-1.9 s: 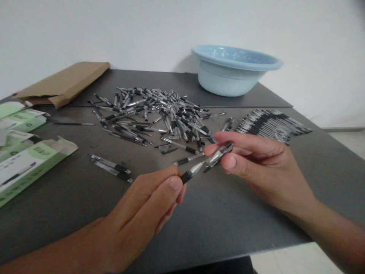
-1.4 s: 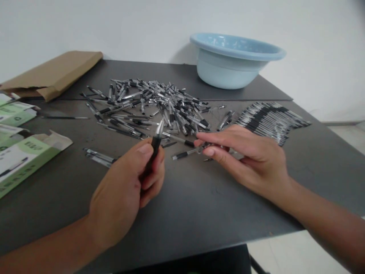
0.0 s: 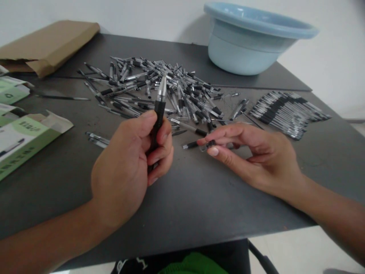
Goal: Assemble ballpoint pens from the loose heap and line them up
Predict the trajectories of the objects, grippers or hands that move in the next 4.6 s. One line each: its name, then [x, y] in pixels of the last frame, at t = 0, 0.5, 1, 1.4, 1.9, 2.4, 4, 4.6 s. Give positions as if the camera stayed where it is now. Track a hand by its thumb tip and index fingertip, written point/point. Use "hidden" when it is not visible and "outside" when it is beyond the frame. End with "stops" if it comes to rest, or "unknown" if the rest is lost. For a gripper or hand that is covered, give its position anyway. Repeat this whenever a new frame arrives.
clear pen with black grip and silver tip: [157, 122] [159, 121] [158, 118] [173, 135] [184, 144] [165, 121] hidden [92, 66]
clear pen cap with black clip: [208, 145] [202, 155] [207, 145] [209, 144] [214, 152] [207, 153] [217, 137] [204, 138]
left hand: [160, 115]/[164, 145] [159, 116]/[163, 143] [158, 115]/[160, 145] [202, 145]/[195, 155] [216, 151]/[217, 149] [183, 122]/[191, 131] unknown
right hand: [210, 150]/[204, 138] [207, 164]/[193, 156] [206, 153]/[199, 144] [212, 149]/[207, 140] [218, 147]/[213, 147] [209, 167]/[203, 149] [219, 135]/[213, 138] [197, 150]/[200, 136]

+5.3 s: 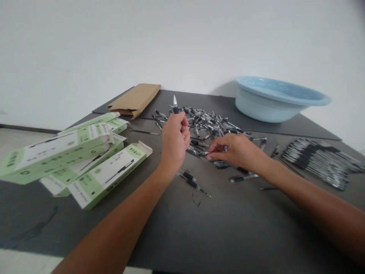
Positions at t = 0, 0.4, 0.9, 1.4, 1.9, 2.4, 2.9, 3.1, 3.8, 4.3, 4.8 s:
clear pen with black grip and silver tip: [176, 111] [179, 113] [181, 115] [173, 110] [164, 104] [168, 106] [204, 132] [206, 135] [184, 119] [170, 109] [169, 108]
clear pen cap with black clip: [206, 155] [213, 154] [220, 164] stops
right hand: [209, 156]/[210, 154] [212, 155]/[208, 152] [218, 156]/[213, 152] [214, 136]/[206, 135] [202, 145]/[201, 145] [200, 147]/[196, 146] [197, 146]/[191, 146] [198, 145]/[195, 147] [201, 144]/[195, 146] [197, 125]/[191, 125] [193, 132]/[190, 132]

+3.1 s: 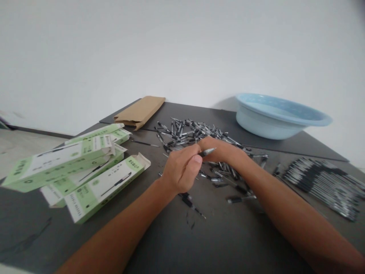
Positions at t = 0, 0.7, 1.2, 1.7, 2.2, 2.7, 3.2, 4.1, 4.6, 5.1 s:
clear pen with black grip and silver tip: [202, 154] [182, 137] [169, 127] [168, 126] [167, 126] [168, 126] [168, 125] hidden hidden hidden
clear pen cap with black clip: hidden hidden hidden hidden hidden hidden [189, 132] [223, 185] [224, 191] [262, 170]
left hand: [201, 155]/[195, 168] [178, 135]/[177, 150] [166, 130]/[168, 144] stops
right hand: [197, 160]/[194, 161] [200, 159]/[194, 160] [197, 139]/[192, 138] [193, 145]/[190, 145] [185, 142]/[184, 140] [182, 144]/[184, 141] [185, 130]/[179, 131] [223, 196]/[214, 189] [224, 195]/[219, 188] [265, 173]/[257, 164]

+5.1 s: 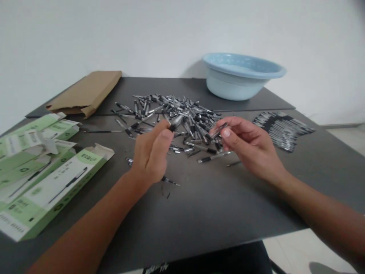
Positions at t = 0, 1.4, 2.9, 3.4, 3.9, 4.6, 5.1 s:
clear pen with black grip and silver tip: hidden [205, 159] [218, 158] [267, 115] hidden hidden hidden
clear pen cap with black clip: [219, 130] [231, 149] [238, 150] [261, 112] hidden hidden hidden
right hand: [221, 132]/[215, 126] [228, 158]/[226, 142] [220, 167]/[218, 158] [265, 121]/[262, 121] [264, 140]/[263, 136] [264, 143]/[262, 138] [256, 141]/[257, 140]

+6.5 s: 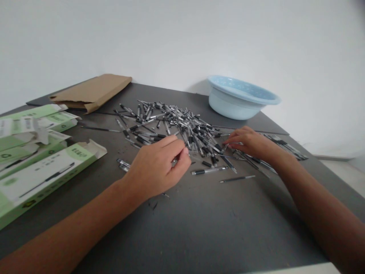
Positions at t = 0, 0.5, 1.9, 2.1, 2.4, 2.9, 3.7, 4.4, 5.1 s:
clear pen barrel with black grip: hidden hidden [202, 149] [206, 159] [212, 169] [212, 173] [215, 178] stops
thin black ink refill: hidden hidden hidden hidden hidden hidden [334, 116] [334, 127] [341, 127]
left hand: [183, 150]/[176, 165] [182, 150]/[175, 164] [203, 161]/[202, 162] [206, 169]/[208, 171] [206, 172]/[209, 173] [206, 173]/[212, 175] [207, 183]/[213, 181] [208, 187]/[217, 186] [209, 186]/[216, 185]
right hand: [229, 145]/[223, 146] [235, 144]/[229, 144] [249, 159]/[247, 159] [252, 161]/[249, 160] [252, 159]/[249, 160] [254, 158]/[251, 162] [289, 126]/[300, 131] [283, 136]/[304, 142] [279, 141]/[302, 143]

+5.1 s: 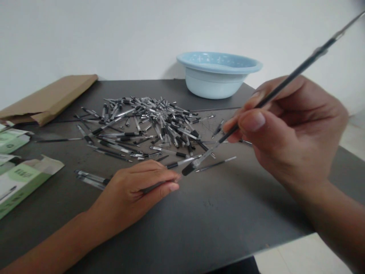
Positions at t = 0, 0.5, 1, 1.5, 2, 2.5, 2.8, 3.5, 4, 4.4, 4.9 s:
clear pen barrel with black grip: [179, 176] [179, 175] [179, 182] [178, 190] [179, 173] [166, 159] [155, 149] [153, 149] [143, 141] [124, 127] [128, 126]
thin black ink refill: [291, 78] [228, 133] [182, 181] [181, 190] [180, 168] [165, 154] [154, 145] [151, 145] [141, 137] [120, 121] [127, 121]
left hand: [173, 184]/[181, 181] [174, 185]/[180, 183] [176, 189]/[183, 189] [178, 199]/[183, 197] [175, 190]/[179, 189] [169, 176]/[172, 176] [163, 166]/[164, 167] [162, 163]/[163, 161] [154, 156]/[154, 155] [134, 141]/[135, 138] [131, 142]/[136, 138]
right hand: [222, 118]/[246, 116] [193, 164]/[212, 152] [214, 124]/[215, 122] [223, 136]/[220, 135] [224, 131]/[220, 129] [223, 131]/[221, 129] [216, 142]/[216, 139] [198, 150]/[194, 149] [198, 146]/[196, 147] [185, 144]/[180, 139] [178, 147]/[179, 146]

